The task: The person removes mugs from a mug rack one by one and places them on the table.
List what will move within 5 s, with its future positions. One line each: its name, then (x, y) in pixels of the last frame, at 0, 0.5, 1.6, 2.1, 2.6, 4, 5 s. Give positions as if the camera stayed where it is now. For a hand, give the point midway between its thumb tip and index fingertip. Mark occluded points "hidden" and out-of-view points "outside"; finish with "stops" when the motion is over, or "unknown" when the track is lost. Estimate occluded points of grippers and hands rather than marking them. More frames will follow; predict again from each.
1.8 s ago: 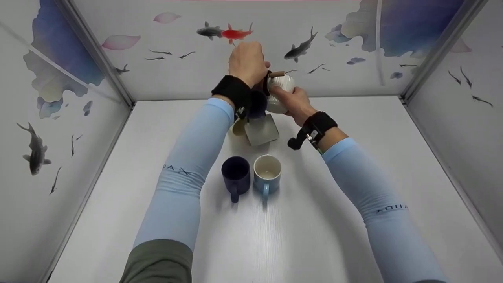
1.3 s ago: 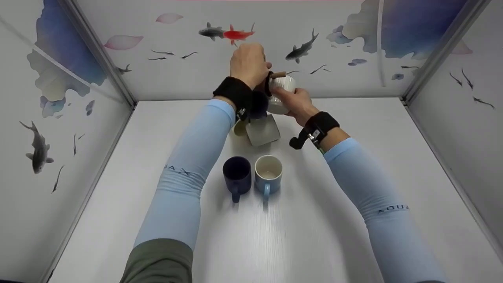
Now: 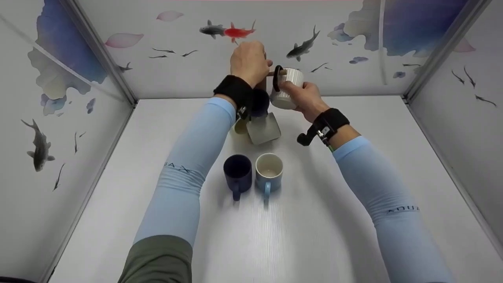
white ribbed mug with black handle: (287, 87) (295, 84) (302, 90) (304, 98) (303, 105) (302, 152) (300, 168)
right hand: (288, 87) (296, 83) (304, 88) (307, 94) (305, 100) (304, 150) (303, 167)

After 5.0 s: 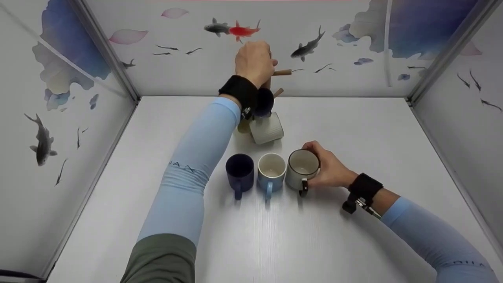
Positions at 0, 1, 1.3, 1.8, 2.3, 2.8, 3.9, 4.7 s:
dark blue mug: (264, 101) (264, 101) (264, 101) (264, 101) (264, 101) (264, 101) (257, 97) (272, 95)
pale yellow mug: (244, 127) (244, 127) (244, 127) (244, 127) (244, 127) (244, 127) (238, 125) (253, 132)
wooden mug rack: (267, 84) (266, 84) (266, 85) (266, 84) (266, 83) (265, 83) (251, 82) (254, 93)
left hand: (277, 63) (277, 63) (277, 63) (276, 63) (276, 62) (275, 62) (260, 62) (265, 60)
right hand: (306, 167) (306, 169) (307, 167) (308, 156) (306, 142) (305, 134) stops

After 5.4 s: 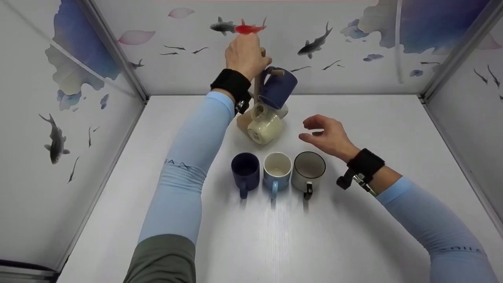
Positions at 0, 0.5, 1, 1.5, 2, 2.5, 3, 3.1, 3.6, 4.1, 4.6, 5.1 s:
dark blue mug: (277, 88) (274, 84) (281, 83) (280, 84) (279, 88) (279, 88) (279, 87) (279, 87) (279, 87) (282, 86) (296, 80) (314, 77)
pale yellow mug: (265, 128) (263, 127) (271, 126) (276, 129) stops
right hand: (305, 132) (304, 131) (312, 131) (310, 129) (307, 103) (293, 86) (282, 82) (281, 81) (279, 81) (281, 81) (296, 76) (315, 71)

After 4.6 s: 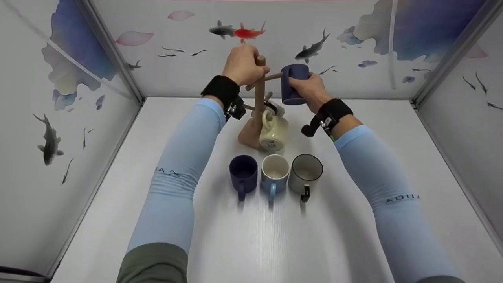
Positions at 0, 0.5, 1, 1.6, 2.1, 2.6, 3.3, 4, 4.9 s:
dark blue mug: (295, 84) (312, 81) (326, 99) (342, 140) (343, 165) (340, 172) (337, 176) (333, 178) (333, 178)
right hand: (294, 79) (313, 75) (323, 91) (339, 134) (340, 161) (339, 172) (338, 176) (341, 173) (308, 124)

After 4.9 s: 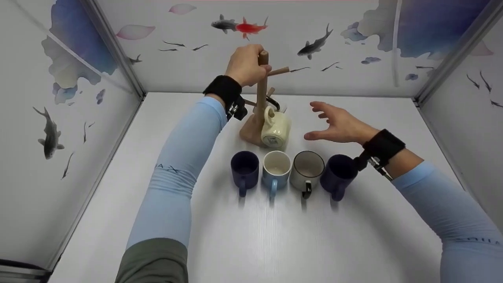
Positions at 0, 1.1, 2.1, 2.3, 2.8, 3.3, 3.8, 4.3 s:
pale yellow mug: (276, 129) (286, 121) (288, 123) (288, 123) (288, 124) (288, 124) (292, 123) (303, 117)
right hand: (310, 121) (307, 106) (297, 117) (294, 120) (290, 122) (285, 121) (289, 121) (298, 115)

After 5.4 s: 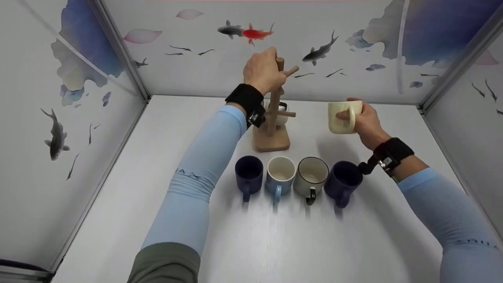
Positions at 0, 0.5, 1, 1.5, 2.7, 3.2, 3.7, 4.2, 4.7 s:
pale yellow mug: (345, 117) (375, 133) (380, 158) (383, 171) (380, 186) stops
right hand: (343, 110) (375, 124) (382, 149) (385, 163) (381, 183) (384, 184) (396, 180) (396, 154) (383, 140)

